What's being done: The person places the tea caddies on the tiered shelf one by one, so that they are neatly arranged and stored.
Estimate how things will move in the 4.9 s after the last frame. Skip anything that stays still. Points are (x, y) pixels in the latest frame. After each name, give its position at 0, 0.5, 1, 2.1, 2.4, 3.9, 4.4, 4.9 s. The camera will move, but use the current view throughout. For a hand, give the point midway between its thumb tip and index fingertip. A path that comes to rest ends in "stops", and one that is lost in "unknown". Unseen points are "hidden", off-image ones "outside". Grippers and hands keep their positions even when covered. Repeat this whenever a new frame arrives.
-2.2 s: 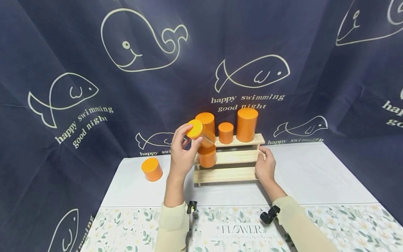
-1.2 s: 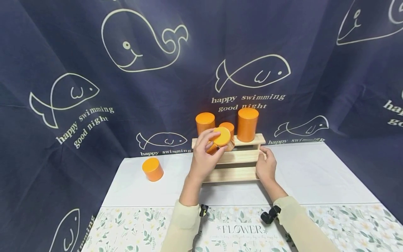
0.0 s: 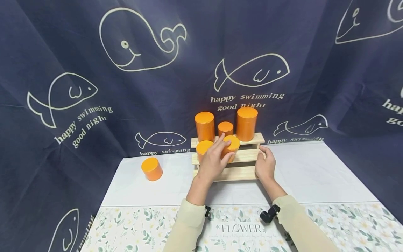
left hand: (236, 148) (234, 146) (233, 146) (208, 135) (192, 132) (160, 146) (153, 154) (156, 160)

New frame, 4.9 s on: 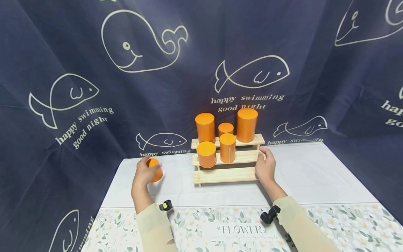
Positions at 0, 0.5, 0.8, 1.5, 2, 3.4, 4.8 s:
short wide orange tea caddy: (153, 170) (153, 170) (153, 170) (157, 163) (160, 155) (174, 150) (196, 147)
left hand: (157, 161) (156, 164) (156, 164) (157, 156) (160, 148) (177, 142) (200, 141)

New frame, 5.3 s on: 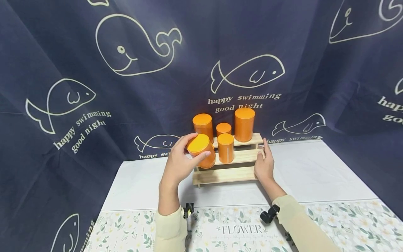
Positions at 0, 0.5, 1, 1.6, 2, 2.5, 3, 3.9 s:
short wide orange tea caddy: (201, 150) (207, 151) (210, 152) (238, 159) (247, 161) (251, 160) (250, 153) (246, 149)
left hand: (208, 144) (215, 147) (220, 149) (248, 158) (257, 162) (258, 159) (258, 153) (258, 154)

